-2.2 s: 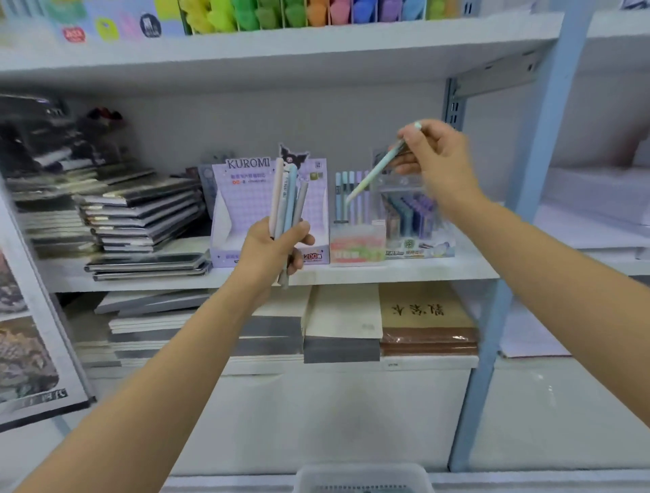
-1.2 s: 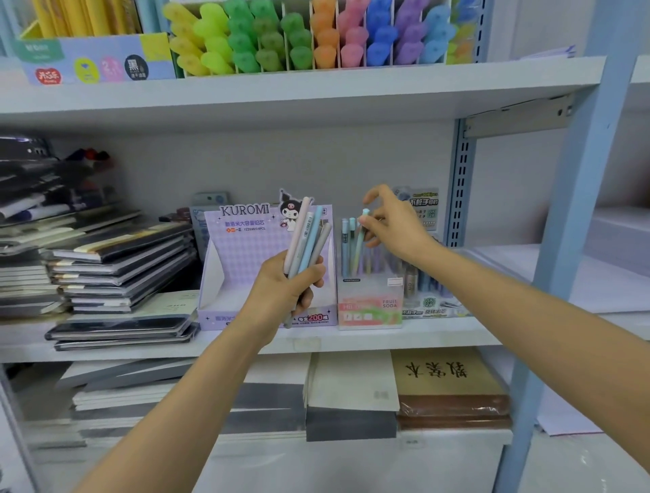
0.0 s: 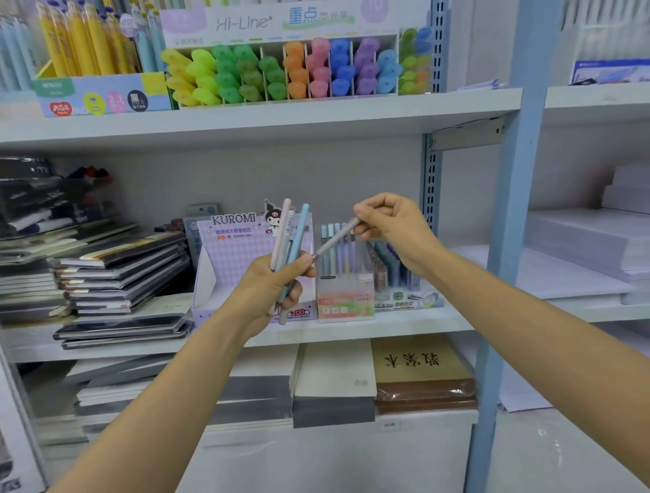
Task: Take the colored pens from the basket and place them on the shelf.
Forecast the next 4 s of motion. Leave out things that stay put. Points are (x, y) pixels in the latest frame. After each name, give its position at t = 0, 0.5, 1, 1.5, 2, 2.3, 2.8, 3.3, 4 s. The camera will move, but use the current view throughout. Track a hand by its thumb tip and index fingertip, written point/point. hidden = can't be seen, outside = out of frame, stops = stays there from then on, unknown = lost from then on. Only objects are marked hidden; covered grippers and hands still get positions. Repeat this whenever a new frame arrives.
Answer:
gray pen: (334, 240) (324, 253) (323, 272) (350, 237) (344, 245) (340, 248) hidden hidden hidden
light blue pen: (296, 247) (279, 234) (306, 236) (295, 241) (295, 251) (293, 254) (306, 251) (322, 229) (334, 261)
pale pink pen: (279, 241) (258, 236) (284, 230) (278, 238) (279, 247) (277, 247) (289, 243) (269, 242) (295, 222)
light gray pen: (286, 244) (265, 241) (292, 237) (283, 238) (286, 246) (283, 247) (296, 243) (275, 246) (302, 230)
left hand: (310, 254)/(310, 260) (305, 242)/(301, 248) (321, 250)/(317, 254) (295, 233)/(302, 258) (296, 249)/(305, 261) (294, 247)/(304, 261) (308, 249)/(315, 266) (302, 246)/(303, 257) (329, 235)/(327, 245)
right hand: (355, 212)/(355, 212) (346, 268)/(335, 278) (331, 230)/(329, 221) (357, 204)/(357, 201) (346, 218)/(343, 216) (339, 223)/(341, 216) (326, 214)/(321, 216) (362, 210)/(354, 215) (329, 216)/(330, 216)

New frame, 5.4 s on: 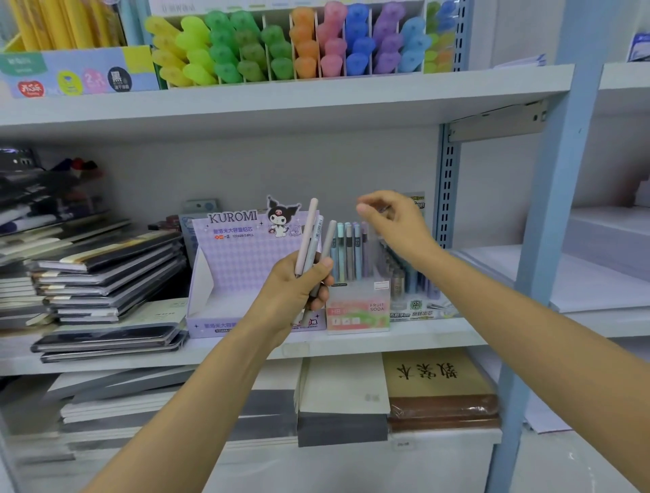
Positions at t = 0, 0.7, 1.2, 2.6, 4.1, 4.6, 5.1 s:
gray pen: (324, 257) (341, 236) (337, 266) (369, 245) hidden hidden hidden
pale pink pen: (305, 242) (253, 251) (292, 243) (306, 247) (315, 256) (327, 238) (331, 250)
light gray pen: (313, 249) (262, 245) (294, 242) (316, 248) (255, 242) (267, 249) (276, 262)
silver pencil lead case: hidden (270, 245) (304, 247) (298, 259) (265, 245) (282, 261) (286, 273)
left hand: (331, 259)/(328, 269) (295, 241)/(294, 246) (329, 246)/(324, 257) (318, 252)/(312, 270) (290, 233)/(298, 240) (278, 228)/(306, 256) (287, 250)/(303, 266)
right hand: (359, 207)/(356, 205) (383, 229)/(372, 229) (350, 239)/(343, 243) (370, 215)/(368, 213) (341, 268)/(335, 264) (344, 189)/(337, 191) (341, 220)/(340, 223)

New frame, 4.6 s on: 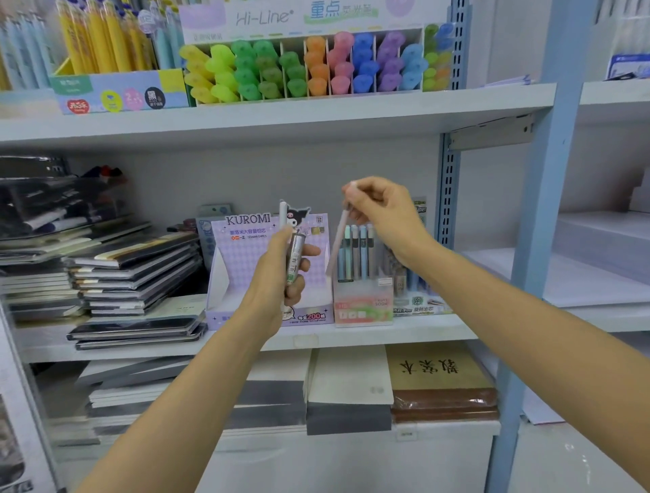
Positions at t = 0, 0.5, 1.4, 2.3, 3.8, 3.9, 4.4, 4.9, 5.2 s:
pale pink pen: (339, 232) (343, 248) stops
light gray pen: (282, 246) (289, 259) (305, 261) (318, 244) (349, 252) (348, 255) (360, 243) stops
silver pencil lead case: (296, 257) (298, 269) (313, 272) (278, 251) (317, 264) (317, 265) (337, 264) (372, 260) (417, 243)
left hand: (292, 228)/(317, 253) (300, 248)/(313, 264) (317, 254)/(330, 270) (307, 233)/(311, 236) (322, 263)/(328, 254) (322, 265)/(328, 255) (347, 270)/(338, 254) (366, 255)/(371, 246) (393, 268)/(397, 248)
right hand: (351, 193)/(345, 195) (348, 222)/(347, 225) (343, 209)/(340, 211) (353, 270)/(355, 271) (347, 232)/(350, 225) (347, 236)/(349, 231) (349, 245)/(340, 244) (386, 237)/(373, 229) (417, 232)/(420, 218)

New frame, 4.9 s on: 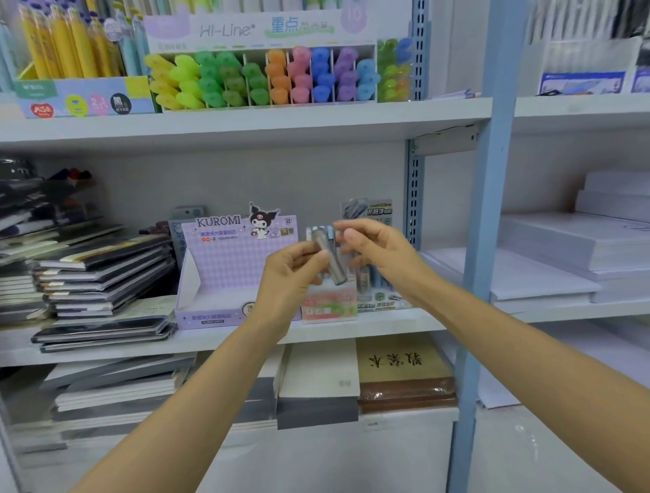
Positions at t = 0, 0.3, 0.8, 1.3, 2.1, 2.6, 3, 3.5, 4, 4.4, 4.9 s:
silver pencil lead case: (330, 257) (372, 242) (382, 268) (365, 280) hidden hidden hidden hidden hidden hidden hidden
left hand: (326, 253)/(331, 244) (352, 266)/(356, 247) (352, 307)/(361, 269) (352, 309)/(360, 266) outside outside outside outside outside outside outside
right hand: (344, 236)/(333, 229) (373, 231)/(376, 219) (377, 268)/(384, 259) (376, 277)/(379, 266) outside outside outside outside outside outside outside

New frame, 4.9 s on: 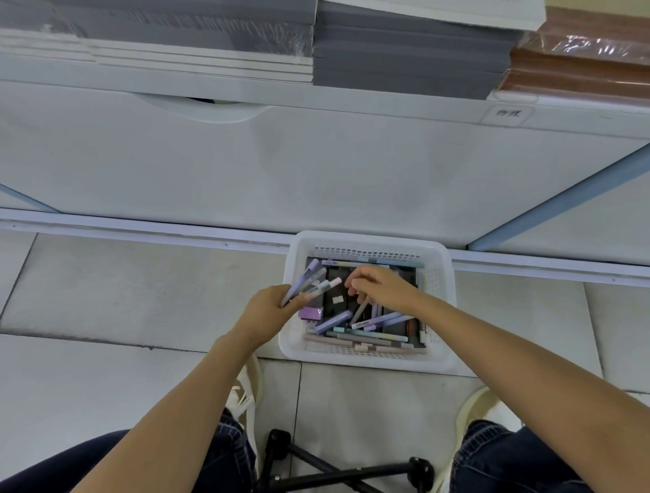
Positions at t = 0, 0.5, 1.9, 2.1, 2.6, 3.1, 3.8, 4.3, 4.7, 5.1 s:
pink-capped pastel pen: (317, 292) (297, 286) hidden hidden hidden hidden hidden hidden hidden hidden
right hand: (351, 282)/(344, 286) (338, 322)/(335, 313) unknown

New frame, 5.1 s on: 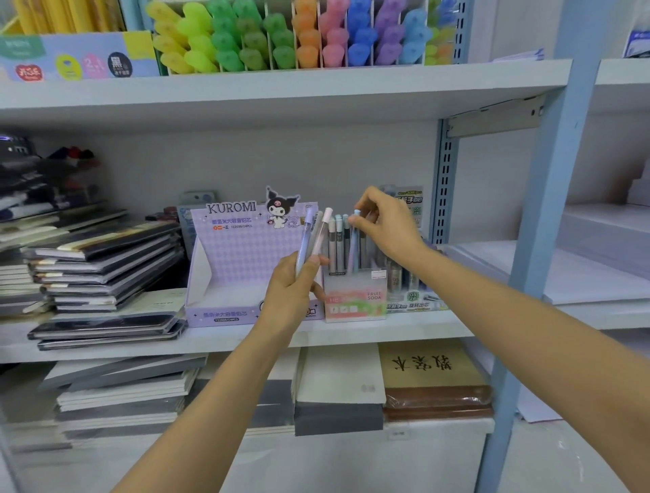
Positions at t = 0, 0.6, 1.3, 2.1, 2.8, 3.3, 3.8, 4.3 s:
pink-capped pastel pen: (319, 241) (328, 239) (380, 231) (356, 249) (369, 256) stops
gray pen: hidden hidden (321, 240) (323, 240) (343, 230) (321, 253) (352, 289) (382, 217)
purple pastel pen: (304, 243) (307, 239) (310, 237) (312, 246) (284, 243) (284, 234) (327, 237) (329, 244)
left hand: (313, 252)/(328, 259) (317, 251)/(334, 259) (319, 255)/(333, 267) (314, 260)/(331, 261) (297, 252)/(311, 257) (317, 241)/(319, 248) (356, 258)/(339, 274) (325, 255)/(332, 259)
right hand: (349, 216)/(359, 212) (354, 204)/(349, 192) (385, 200)/(381, 203) (354, 227)/(357, 219) (375, 206)/(373, 207) (360, 274)/(352, 274) (333, 236)/(334, 238) (410, 177)/(408, 180)

